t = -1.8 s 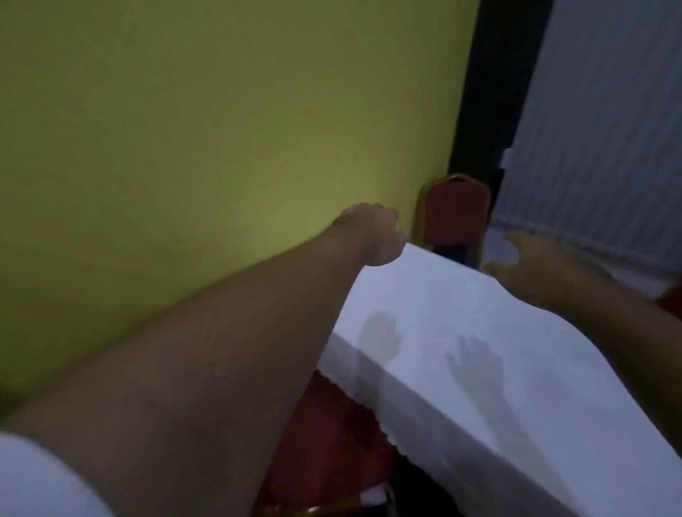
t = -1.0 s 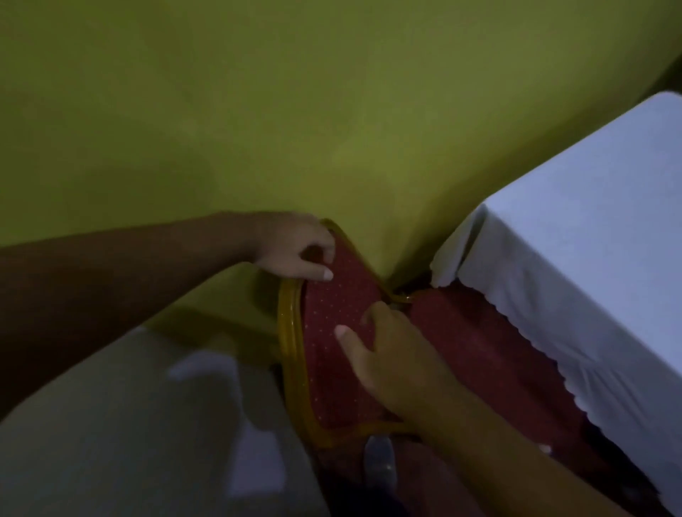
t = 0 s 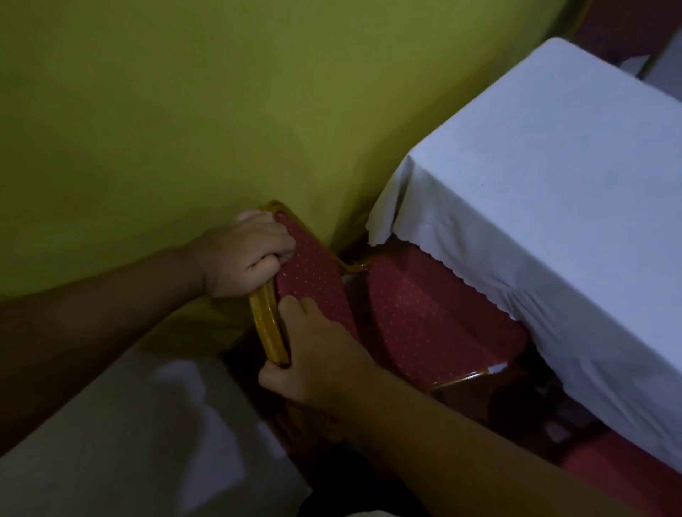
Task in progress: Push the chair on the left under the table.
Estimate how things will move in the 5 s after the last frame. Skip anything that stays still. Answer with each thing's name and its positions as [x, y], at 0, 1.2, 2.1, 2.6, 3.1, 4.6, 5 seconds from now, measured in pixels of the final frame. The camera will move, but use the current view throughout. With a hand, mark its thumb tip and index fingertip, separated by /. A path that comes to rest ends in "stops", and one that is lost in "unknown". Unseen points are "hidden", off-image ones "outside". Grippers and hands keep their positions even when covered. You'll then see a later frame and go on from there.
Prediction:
red padded chair with gold frame: [368, 314] [462, 354] [462, 365] [453, 368] [450, 367] [451, 359] [451, 359]
red padded chair with gold frame: [623, 469] [623, 469] [623, 469] [623, 469] [623, 469] [623, 469] outside
left hand: [276, 257]/[275, 264] [508, 435]/[461, 393] [499, 451]/[451, 412] [488, 449]/[441, 417] [499, 447]/[469, 425] outside unknown
right hand: [263, 367]/[281, 320] [500, 483]/[532, 470] [511, 465]/[523, 483] [500, 464]/[511, 485] [525, 474]/[525, 475] outside unknown

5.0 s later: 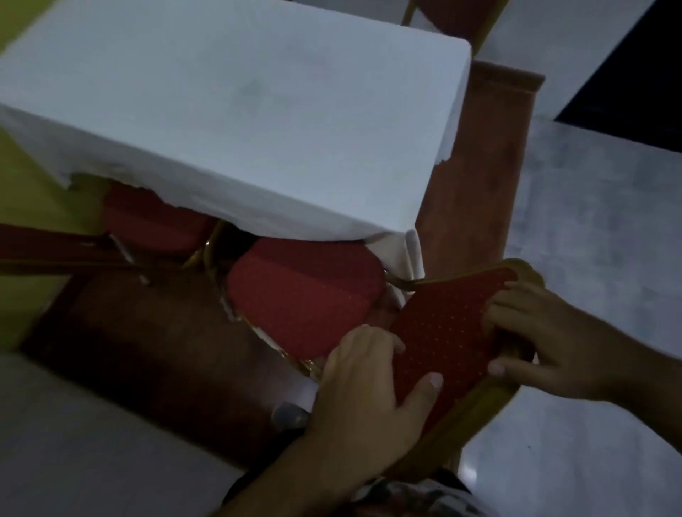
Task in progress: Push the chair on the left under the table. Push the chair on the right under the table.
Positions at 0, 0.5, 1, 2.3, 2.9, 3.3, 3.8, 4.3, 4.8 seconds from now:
red padded chair with gold frame: [368, 325] [364, 329] [347, 330] [233, 296] [215, 295] [218, 282] [220, 278] [216, 274] [216, 274]
left hand: [438, 376]/[410, 350] [466, 440]/[451, 375] [379, 475]/[388, 393] [90, 347]/[115, 341] [63, 341]/[86, 339] [75, 308]/[92, 312] [74, 295]/[92, 304] [181, 277]/[213, 251] [504, 228]/[482, 197]
right hand: [479, 357]/[496, 347] [492, 379]/[518, 336] [426, 421]/[466, 385] [135, 358]/[177, 364] [104, 350]/[141, 363] [100, 313]/[149, 334] [103, 305]/[150, 324] [236, 307]/[284, 282] [581, 277]/[615, 239]

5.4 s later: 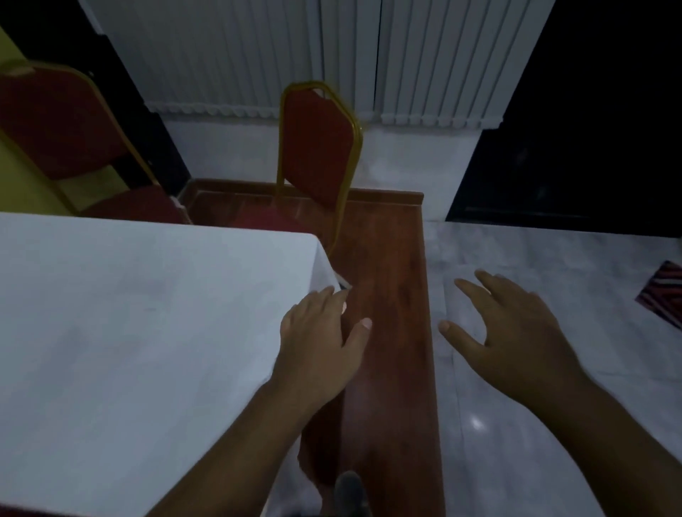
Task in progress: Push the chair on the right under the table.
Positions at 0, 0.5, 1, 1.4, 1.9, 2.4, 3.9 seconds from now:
left hand: [371, 315]/[348, 284] [396, 149]/[372, 151] [350, 90]/[331, 97] [320, 72]/[302, 79] [299, 62]/[283, 82] [244, 72]/[229, 89] [43, 46]/[21, 61]
right hand: [445, 323]/[459, 280] [440, 147]/[435, 138] [371, 69]/[363, 69] [328, 51]/[315, 55] [284, 54]/[264, 61] [229, 69]/[209, 73] [33, 51]/[15, 63]

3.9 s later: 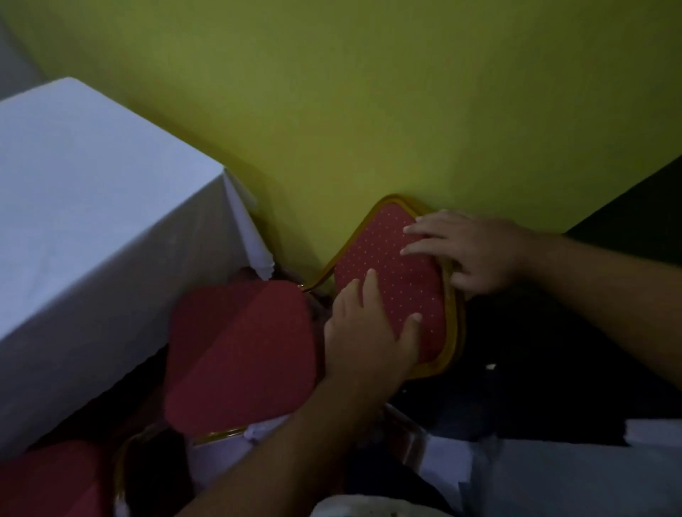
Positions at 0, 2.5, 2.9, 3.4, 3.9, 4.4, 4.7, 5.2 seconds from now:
red padded chair with gold frame: [320, 330] [264, 384] [241, 386] [203, 373] [184, 359] [174, 345] [169, 335] [165, 327]
left hand: [417, 309]/[369, 265] [329, 498]/[305, 456] [294, 489]/[270, 483] [220, 472]/[211, 480] [188, 443]/[184, 456] [164, 397]/[156, 412] [156, 376]/[148, 391] [145, 356]/[139, 373]

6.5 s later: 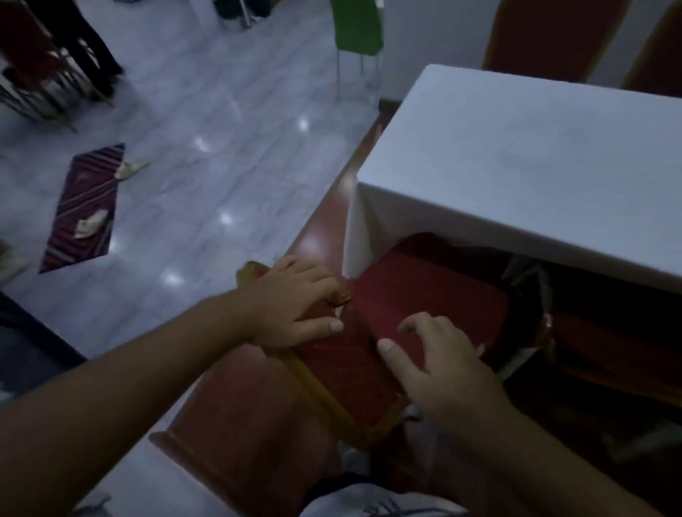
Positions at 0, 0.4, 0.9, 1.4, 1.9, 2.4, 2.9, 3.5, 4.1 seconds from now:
red padded chair with gold frame: [378, 325] [358, 324] [391, 326] [451, 339] [469, 345] [483, 321] [493, 300] [507, 292] [557, 277]
left hand: [343, 323]/[336, 301] [270, 331]/[269, 313] [324, 360]/[299, 340] [461, 430]/[418, 399] [506, 436]/[454, 412] [506, 381]/[469, 374] [497, 330]/[470, 328] [492, 313]/[462, 314] outside
right hand: [385, 342]/[397, 334] [280, 385]/[287, 354] [346, 413]/[340, 365] [502, 467]/[466, 418] [520, 414]/[532, 440] [520, 383]/[540, 401] [517, 334]/[538, 353] [514, 317]/[529, 335] outside

